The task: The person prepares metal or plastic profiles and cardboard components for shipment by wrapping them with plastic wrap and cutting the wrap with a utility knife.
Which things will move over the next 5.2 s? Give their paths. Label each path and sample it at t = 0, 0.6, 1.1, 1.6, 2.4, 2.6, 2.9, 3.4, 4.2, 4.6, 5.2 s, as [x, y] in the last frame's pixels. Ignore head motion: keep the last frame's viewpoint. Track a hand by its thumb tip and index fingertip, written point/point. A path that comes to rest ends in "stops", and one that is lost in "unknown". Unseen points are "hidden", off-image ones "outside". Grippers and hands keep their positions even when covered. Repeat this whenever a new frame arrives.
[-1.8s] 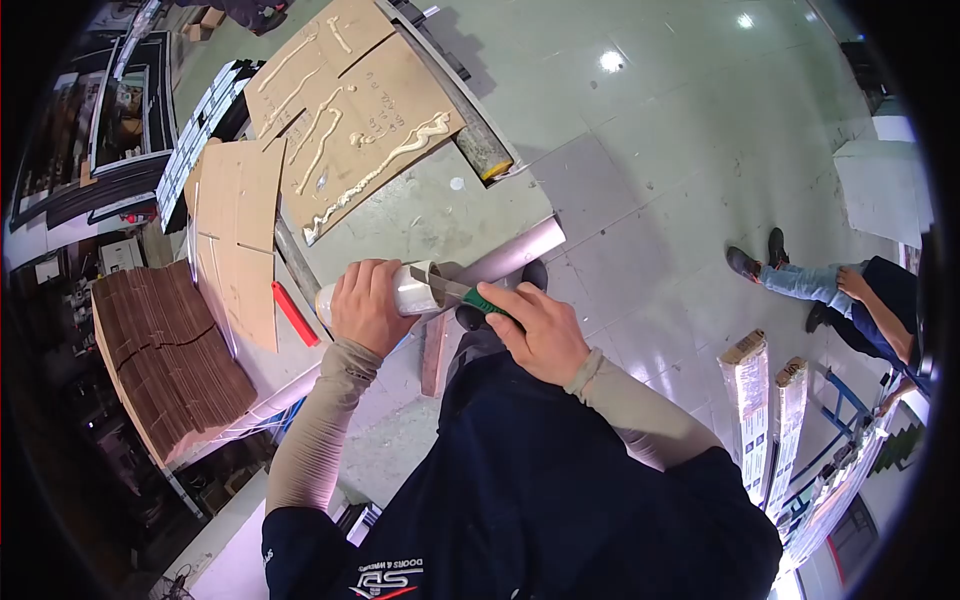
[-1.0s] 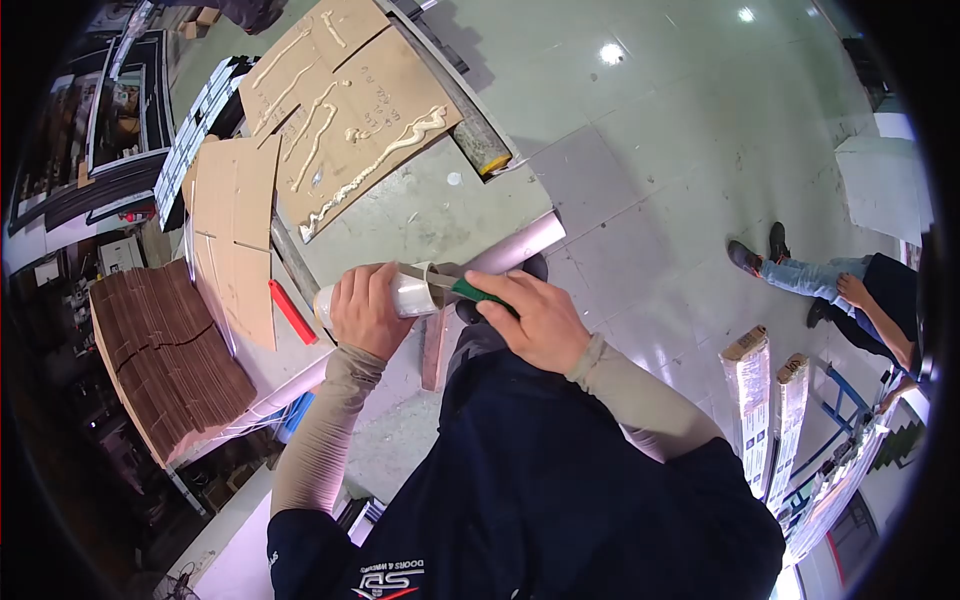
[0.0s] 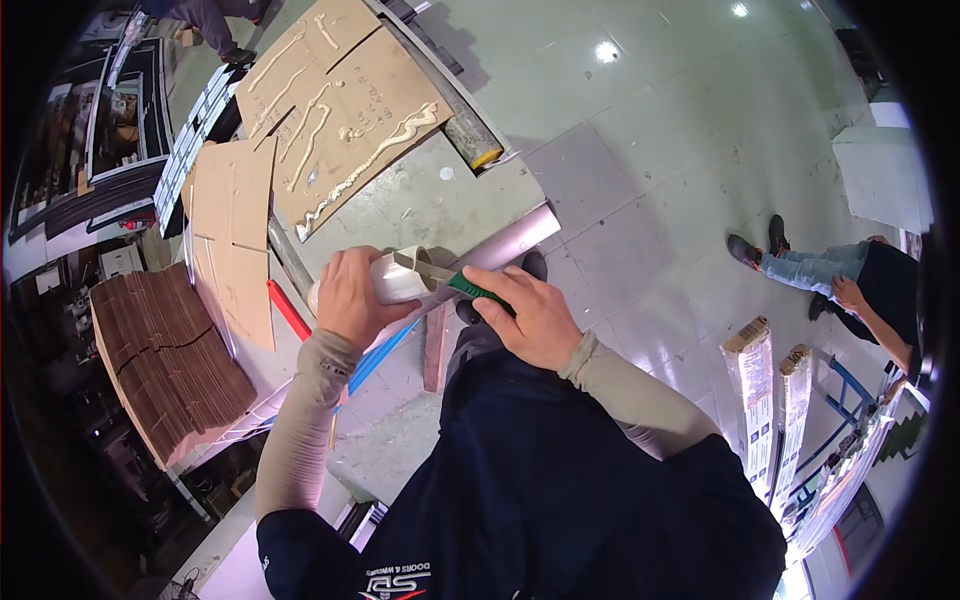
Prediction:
roll of plastic wrap: [375, 282] [376, 286] [374, 289] [374, 287] [374, 289] [374, 286] [370, 284] [371, 282] [371, 285] [306, 327] [394, 379]
green utility knife: [462, 283] [449, 281] [461, 288] [456, 281] [468, 281] [461, 259] [459, 284] [456, 289] [517, 233] [454, 193] [460, 178]
left hand: [407, 306]/[383, 252] [405, 303]/[388, 256] [405, 300]/[386, 255] [404, 301]/[384, 257] [406, 300]/[385, 256] [404, 297]/[383, 256] [406, 308]/[380, 258] [400, 299]/[391, 253] [407, 297]/[391, 255] [351, 349]/[301, 294] [192, 360]/[156, 359]
right hand: [479, 306]/[468, 271] [474, 306]/[461, 272] [479, 305]/[465, 270] [473, 298]/[459, 265] [484, 295]/[472, 263] [481, 282]/[471, 250] [484, 308]/[470, 273] [477, 311]/[464, 279] [516, 263]/[520, 235] [410, 305]/[393, 243] [376, 422]/[401, 352]

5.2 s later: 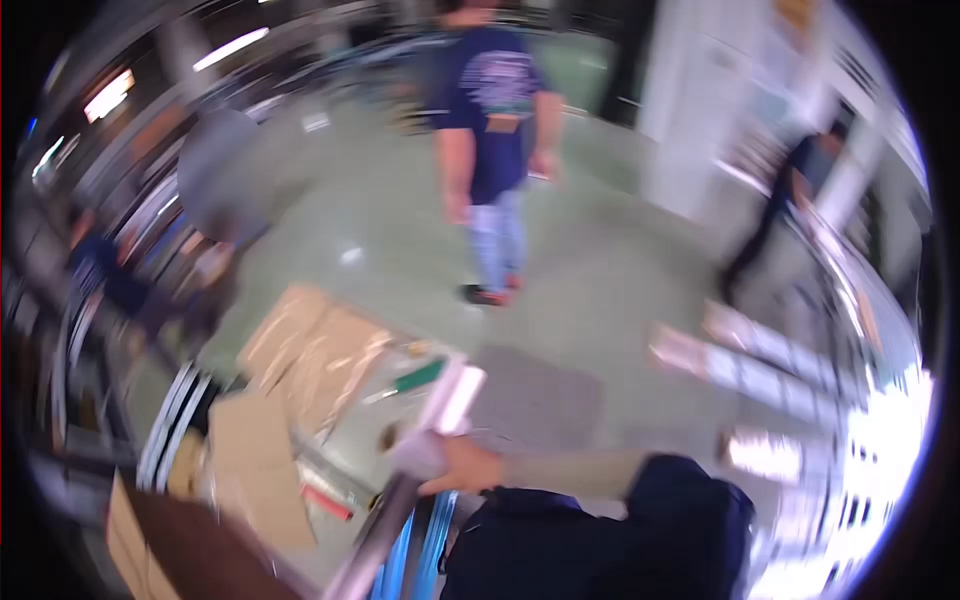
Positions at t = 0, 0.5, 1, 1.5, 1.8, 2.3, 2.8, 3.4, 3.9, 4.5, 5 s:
roll of plastic wrap: [423, 454] [483, 515] [447, 509] [419, 526] [423, 524] [440, 515] [559, 412] [711, 329] [692, 245] [737, 304] [761, 323]
flattened printed cardboard box: [132, 543] [132, 543] [132, 543] [132, 543] [132, 543] hidden [309, 240] [708, 256] [696, 182] [747, 160] [754, 148]
left hand: [248, 506]/[208, 506] [355, 449]/[321, 435] [358, 448]/[332, 439] [332, 459]/[314, 456] [312, 466]/[302, 468] [280, 485]/[284, 494] [337, 319]/[334, 322] [609, 262]/[595, 258] [622, 192]/[620, 196] [688, 189]/[688, 187] [706, 187]/[705, 186]
right hand: [423, 492]/[421, 441] [474, 542]/[485, 499] [441, 540]/[451, 494] [414, 555]/[423, 511] [415, 557]/[429, 512] [428, 550]/[446, 499] [583, 448]/[543, 384] [706, 328]/[703, 313] [686, 239]/[689, 242] [736, 294]/[743, 318] [761, 313]/[769, 336]

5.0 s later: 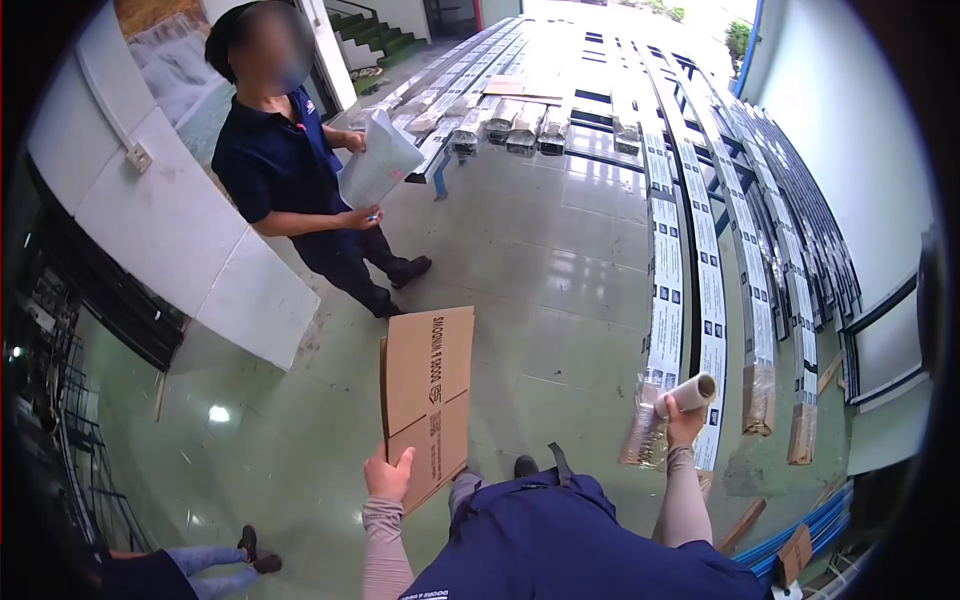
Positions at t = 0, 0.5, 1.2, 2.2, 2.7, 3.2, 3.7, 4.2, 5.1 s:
roll of plastic wrap: [684, 397] [566, 406] [543, 338] [510, 179] [500, 127] [531, 106] stops
flattened printed cardboard box: [427, 402] [319, 252] [381, 196] [414, 166] [431, 234] [449, 212] [464, 227] [463, 211] [476, 219]
left hand: [410, 448]/[397, 439] [359, 313]/[351, 311] [373, 276]/[365, 276] [405, 230]/[396, 232] [430, 279]/[420, 285] [456, 257]/[446, 264] [478, 262]/[470, 276] [478, 249]/[473, 261] [486, 261]/[477, 270]
right hand: [672, 395]/[700, 386] [546, 417]/[577, 403] [529, 347]/[554, 337] [502, 183]/[513, 178] [493, 132]/[500, 123] [522, 110]/[533, 105] [520, 112]/[527, 105] stops

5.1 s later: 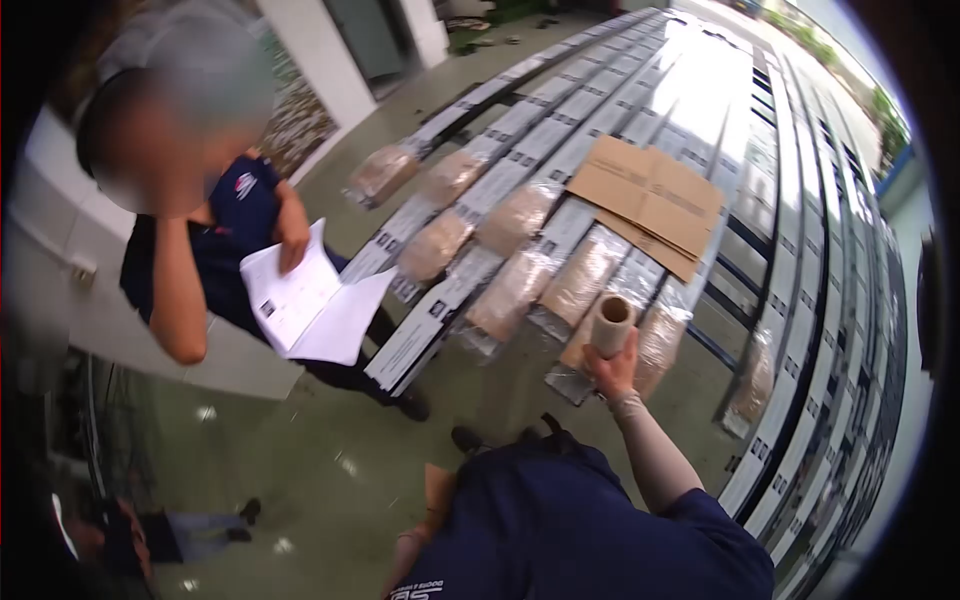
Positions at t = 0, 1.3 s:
roll of plastic wrap: [607, 333] [341, 466]
flattened printed cardboard box: [437, 495] [447, 598]
left hand: [436, 528]/[428, 522] [448, 599]/[446, 596]
right hand: [588, 347]/[614, 326] [343, 492]/[335, 461]

